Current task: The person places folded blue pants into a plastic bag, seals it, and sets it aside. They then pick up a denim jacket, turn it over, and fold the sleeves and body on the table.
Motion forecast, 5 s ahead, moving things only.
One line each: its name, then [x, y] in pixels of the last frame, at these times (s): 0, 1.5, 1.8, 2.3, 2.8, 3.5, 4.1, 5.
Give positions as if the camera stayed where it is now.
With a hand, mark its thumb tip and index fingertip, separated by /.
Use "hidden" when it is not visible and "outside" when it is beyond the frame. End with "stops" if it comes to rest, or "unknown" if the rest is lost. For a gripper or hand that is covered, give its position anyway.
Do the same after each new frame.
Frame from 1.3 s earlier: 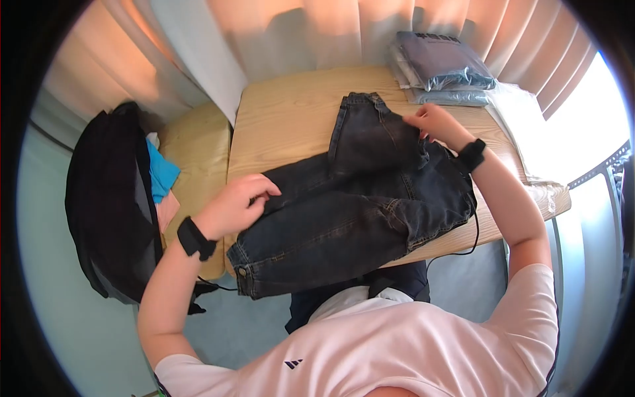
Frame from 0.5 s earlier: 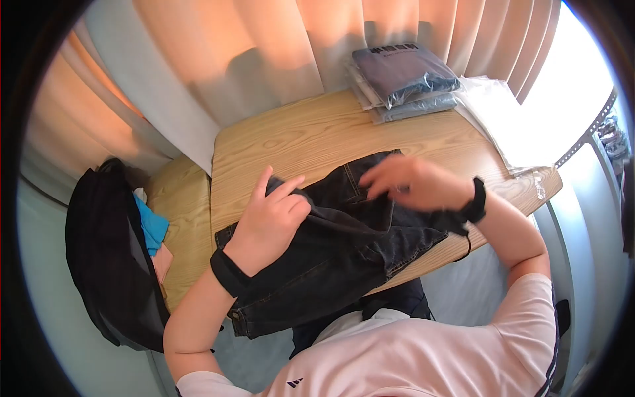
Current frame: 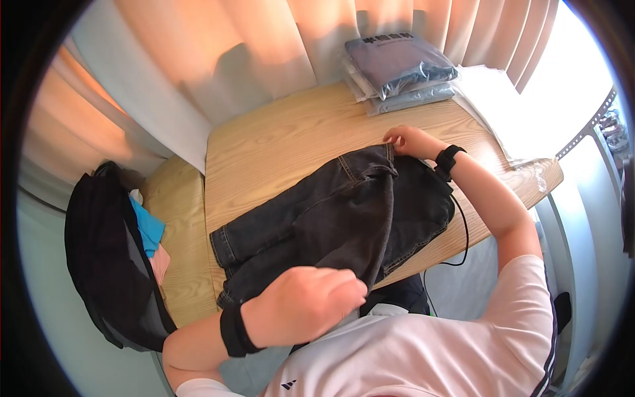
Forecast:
dark denim jacket: [337, 226] [311, 253] [329, 231] [322, 226] [341, 226] [342, 224] [322, 231] [309, 253]
left hand: [352, 305]/[351, 298] [243, 270]/[257, 247] [306, 292]/[313, 256] [380, 289]/[381, 249] [337, 295]/[336, 284] [310, 328]/[328, 310] [211, 242]/[209, 219] [216, 252]/[212, 241]
right hand: [398, 156]/[384, 138] [392, 233]/[367, 219] [373, 228]/[366, 226] [359, 224]/[365, 221] [402, 151]/[381, 142] [402, 162]/[396, 160] [392, 153]/[396, 157] [326, 227]/[319, 193]

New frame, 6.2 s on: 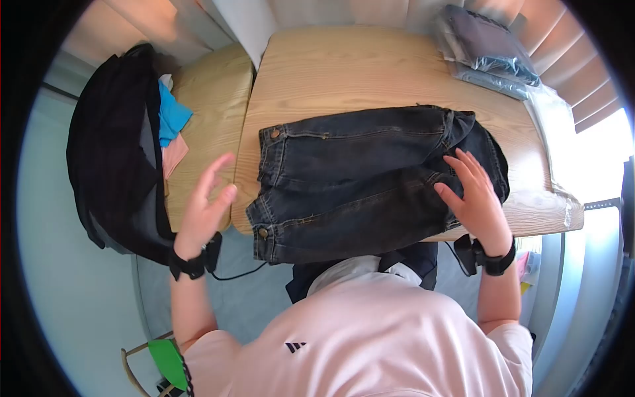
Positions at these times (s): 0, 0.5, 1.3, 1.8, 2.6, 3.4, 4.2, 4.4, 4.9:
dark denim jacket: [372, 184] [376, 183] [366, 180] [380, 173] [375, 175] [392, 171] [438, 160] [433, 160] [423, 160]
left hand: [240, 190]/[236, 157] [258, 215]/[254, 203] [252, 177]/[262, 179] [274, 172]/[286, 177] [288, 168]/[285, 179] [286, 144]/[298, 152] [434, 179]/[434, 140] [425, 186]/[430, 147] [409, 199]/[420, 166]
right hand: [441, 186]/[452, 156] [433, 186]/[439, 176] [368, 196]/[375, 156] [365, 203]/[372, 171] [365, 204]/[373, 172] [354, 213]/[361, 167] [430, 168]/[405, 149] [426, 171]/[404, 155] [450, 227]/[434, 212]

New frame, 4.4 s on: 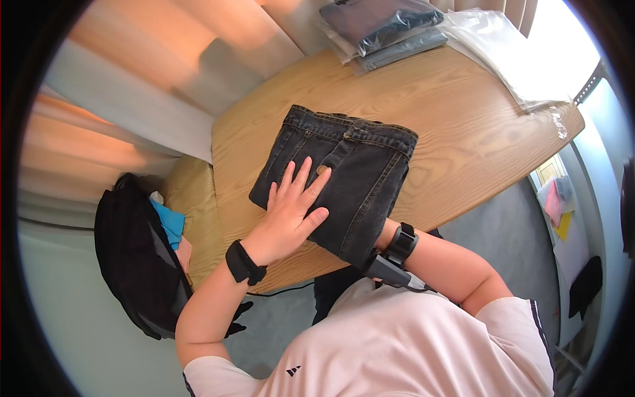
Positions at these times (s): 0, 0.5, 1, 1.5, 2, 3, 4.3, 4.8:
dark denim jacket: [339, 181] [337, 182] [331, 172] [335, 179] [269, 119] [323, 188] [327, 188] [329, 185]
left hand: [329, 213]/[326, 172] [338, 224]/[339, 189] [337, 207]/[336, 177] [281, 151]/[297, 163] [206, 157]/[204, 126] [298, 261]/[300, 249] [265, 215]/[267, 212] [275, 225]/[274, 206]
right hand: [340, 193]/[316, 189] [381, 233]/[366, 225] [373, 205]/[359, 181] [402, 135]/[395, 136] [355, 109]/[341, 77] [344, 236]/[322, 214] [338, 235]/[322, 218] [335, 237]/[324, 220]

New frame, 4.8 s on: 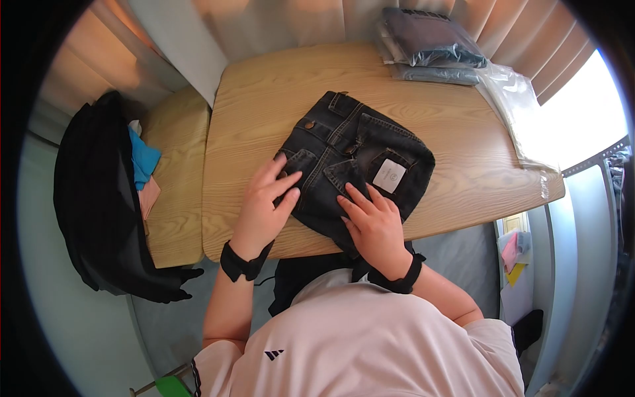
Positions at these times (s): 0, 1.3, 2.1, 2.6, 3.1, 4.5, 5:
dark denim jacket: [352, 167] [381, 153] [381, 153] [381, 153] [381, 153] [370, 149] [424, 182]
clear plastic bag: hidden [522, 119] [561, 128] [389, 155] [310, 173] [251, 176] [263, 165]
left hand: [289, 189]/[296, 168] [325, 211]/[324, 200] [337, 206]/[324, 189] [314, 203]/[306, 168] [232, 193]/[225, 163] [227, 249]/[218, 209] [303, 235]/[297, 201]
right hand: [347, 219]/[343, 198] [528, 147]/[527, 149] [537, 142]/[533, 134] [351, 264]/[352, 258] [441, 209]/[443, 198] [432, 164]/[425, 158] [480, 220]/[474, 210]

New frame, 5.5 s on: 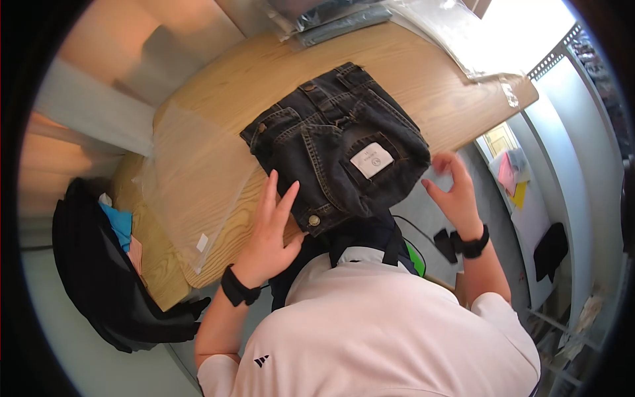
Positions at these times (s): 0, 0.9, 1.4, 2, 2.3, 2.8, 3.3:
dark denim jacket: [335, 147] [339, 142] [335, 148] [338, 158] [337, 157] [361, 169] [375, 177]
left hand: [298, 237]/[296, 184] [310, 228]/[323, 205] [316, 234]/[320, 213] [301, 228]/[304, 205] [300, 228]/[324, 209] [344, 242]/[364, 228] [356, 254]/[376, 242]
right hand: [422, 186]/[422, 169] [408, 173]/[407, 126] [397, 187]/[408, 137] [412, 188]/[420, 150] [425, 194]/[439, 158] [438, 191]/[401, 178] [434, 210]/[414, 192]

